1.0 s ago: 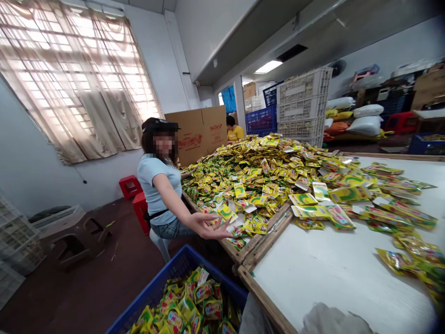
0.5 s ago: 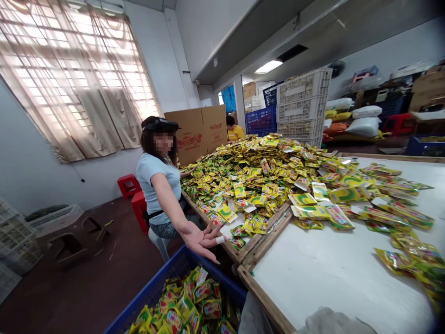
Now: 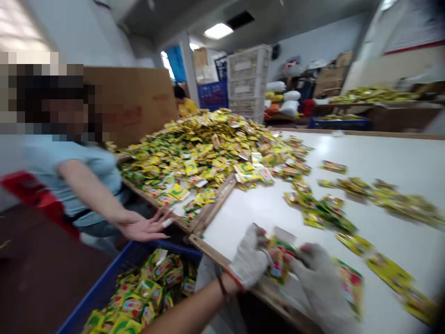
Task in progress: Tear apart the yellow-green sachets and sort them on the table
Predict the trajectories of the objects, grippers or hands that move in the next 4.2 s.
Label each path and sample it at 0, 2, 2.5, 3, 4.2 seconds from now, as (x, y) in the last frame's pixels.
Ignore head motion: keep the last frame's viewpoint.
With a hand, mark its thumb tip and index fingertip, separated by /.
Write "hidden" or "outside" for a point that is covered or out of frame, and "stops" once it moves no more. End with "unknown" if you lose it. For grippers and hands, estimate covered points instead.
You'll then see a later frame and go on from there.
yellow-green sachet: (280, 257) (341, 284) (347, 282) stops
left hand: (281, 256)/(270, 241) (215, 197)/(213, 193) unknown
right hand: (292, 257)/(302, 255) (356, 262)/(352, 256) (293, 255)/(287, 241) unknown

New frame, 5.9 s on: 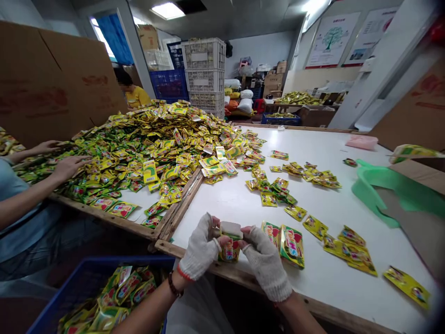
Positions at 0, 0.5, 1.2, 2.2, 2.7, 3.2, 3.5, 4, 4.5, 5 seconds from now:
yellow-green sachet: (230, 244) (226, 244) (228, 246) (227, 250) (261, 235) (267, 236) (271, 237) stops
yellow-green sachet: (122, 209) (122, 209) (122, 209) (122, 209) (122, 209) (165, 215) (198, 220) (227, 217) (227, 240) (226, 245)
left hand: (226, 235)/(218, 222) (223, 235)/(222, 232) (223, 238)/(223, 234) (225, 246)/(227, 247) (188, 213)/(191, 201) (128, 194)/(126, 198) (195, 218)/(198, 214) (222, 222)/(225, 214) (223, 232)/(218, 222) (225, 230)/(224, 221)
right hand: (242, 240)/(239, 231) (236, 233)/(233, 220) (232, 223)/(235, 236) (239, 252)/(227, 240) (266, 223)/(262, 216) (253, 234)/(247, 227) (216, 247)/(210, 222) (221, 236)/(224, 216) (235, 237)/(238, 224) (236, 232)/(230, 223)

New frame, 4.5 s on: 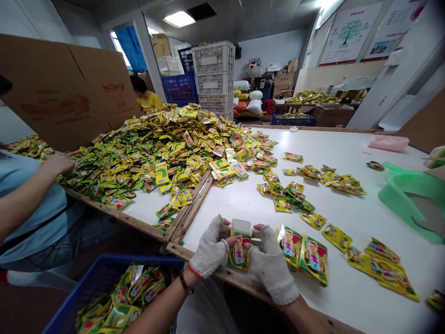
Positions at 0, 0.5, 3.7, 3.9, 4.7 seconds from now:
yellow-green sachet: (240, 249) (240, 255) (222, 240) (227, 256) (231, 254)
left hand: (235, 239)/(229, 227) (237, 237)/(236, 228) (234, 247)/(232, 236) (233, 245)/(231, 235) (236, 234)/(235, 235)

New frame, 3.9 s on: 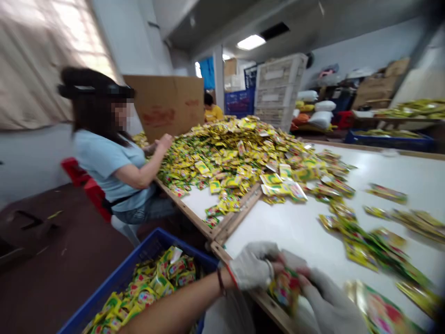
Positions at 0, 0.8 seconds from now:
left hand: (288, 274)/(285, 262) (295, 263)/(290, 263)

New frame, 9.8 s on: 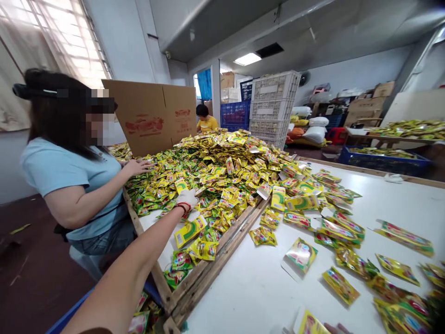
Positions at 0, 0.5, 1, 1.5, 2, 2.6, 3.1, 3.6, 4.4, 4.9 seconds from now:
yellow-green sachet: hidden hidden hidden (190, 215) (196, 211) (203, 207) (213, 323) outside outside outside
yellow-green sachet with barcode: hidden hidden (285, 308) hidden hidden hidden outside stops
yellow-green sachet: hidden hidden hidden hidden hidden (206, 186) outside outside stops
left hand: (200, 196)/(195, 194) (191, 225)/(198, 209) (190, 232)/(196, 210) (184, 202)/(189, 193) (198, 211)/(194, 202) (201, 219)/(197, 207) (213, 327)/(229, 304) outside outside outside

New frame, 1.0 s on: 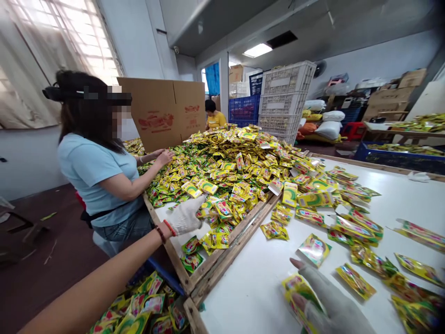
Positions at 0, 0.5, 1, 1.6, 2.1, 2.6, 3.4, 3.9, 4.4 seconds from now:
yellow-green sachet: hidden (204, 207) (209, 204) (215, 200) (232, 303) outside outside outside outside
yellow-green sachet with barcode: (300, 297) hidden hidden hidden outside stops
yellow-green sachet: hidden hidden hidden (218, 180) outside outside stops
left hand: (205, 223)/(211, 202) (197, 195)/(201, 186) (212, 204)/(207, 195) (213, 211)/(210, 200) (234, 306)/(247, 288) outside outside outside outside
right hand: (295, 278)/(289, 253) (219, 215)/(220, 201) (234, 204)/(234, 196) (219, 186)/(219, 183) outside outside outside outside outside

